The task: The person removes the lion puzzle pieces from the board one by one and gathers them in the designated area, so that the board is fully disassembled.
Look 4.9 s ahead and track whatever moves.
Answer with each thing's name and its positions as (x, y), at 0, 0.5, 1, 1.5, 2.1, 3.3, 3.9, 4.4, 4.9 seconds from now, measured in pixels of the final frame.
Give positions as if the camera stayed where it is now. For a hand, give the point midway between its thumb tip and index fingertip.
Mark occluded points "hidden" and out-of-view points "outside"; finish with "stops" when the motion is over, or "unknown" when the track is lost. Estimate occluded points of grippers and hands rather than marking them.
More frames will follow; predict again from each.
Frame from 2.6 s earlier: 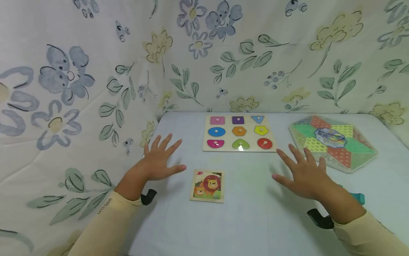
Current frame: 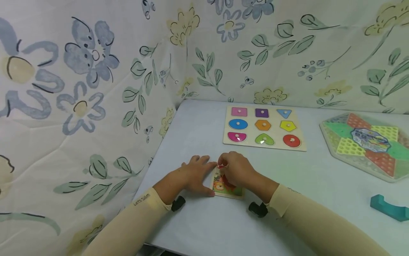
white jigsaw piece with red spot: (221, 168) (247, 167) (257, 174) hidden hidden (257, 173) stops
jigsaw piece with top of red mane: (230, 172) (230, 172) (230, 172) (230, 172) (228, 168) (273, 174) hidden hidden (275, 176)
jigsaw piece with dark green corner: (238, 172) (238, 172) (238, 172) (238, 172) (238, 172) (238, 172) (238, 172) (240, 169) (291, 177)
right hand: (219, 170) (246, 166) (254, 172) (223, 176) (222, 172) (274, 177) (242, 172) (242, 169) (291, 174)

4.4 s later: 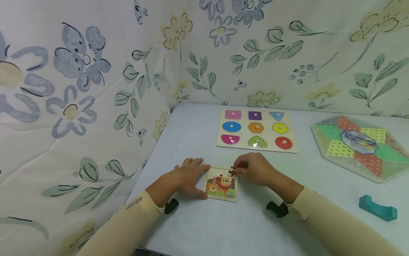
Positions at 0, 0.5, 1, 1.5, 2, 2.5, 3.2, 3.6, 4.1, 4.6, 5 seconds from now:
jigsaw piece with dark green corner: (233, 171) (282, 179) stops
jigsaw piece with foliage and cub's ear: (212, 182) (212, 182) (212, 182) (212, 182) (212, 182) (212, 179) (237, 181) (248, 189) hidden hidden hidden
right hand: (235, 171) (282, 176) (279, 179) (225, 179) (207, 184) (207, 183) (237, 183) (248, 192) (224, 186) (217, 188) (218, 184)

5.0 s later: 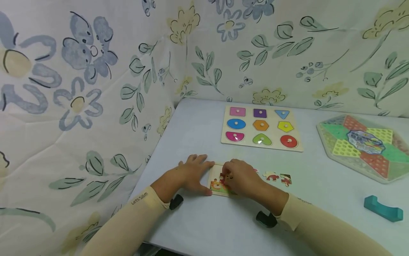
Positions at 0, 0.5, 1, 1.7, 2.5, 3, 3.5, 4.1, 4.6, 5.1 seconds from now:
red mane jigsaw piece: (224, 178) (232, 175) (269, 186) (270, 189) stops
lion face jigsaw piece: (233, 180) (233, 180) (233, 180) (233, 180) (233, 179) (236, 178) (284, 190) (286, 193) stops
right hand: (223, 181) (232, 173) (268, 186) (258, 186) (231, 186) (236, 179) (282, 190) (280, 192) (226, 189) (214, 188)

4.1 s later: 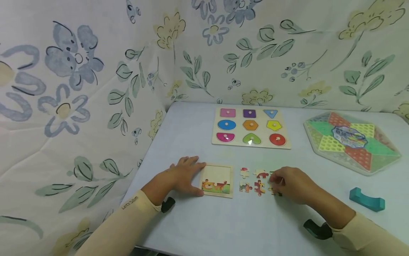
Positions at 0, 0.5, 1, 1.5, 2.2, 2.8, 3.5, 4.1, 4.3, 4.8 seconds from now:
orange lion cub jigsaw piece: (207, 187) (207, 187) (207, 187) (207, 187) (245, 195) (243, 202) stops
jigsaw piece with grass and lion body: (216, 189) (216, 189) (216, 189) (216, 189) (216, 189) (216, 189) (216, 189) (213, 188) (220, 186) (244, 188)
right hand: (270, 188) (217, 189) (206, 188) (205, 186) (246, 194) (242, 198) (210, 193) (211, 190) (218, 185) (245, 188)

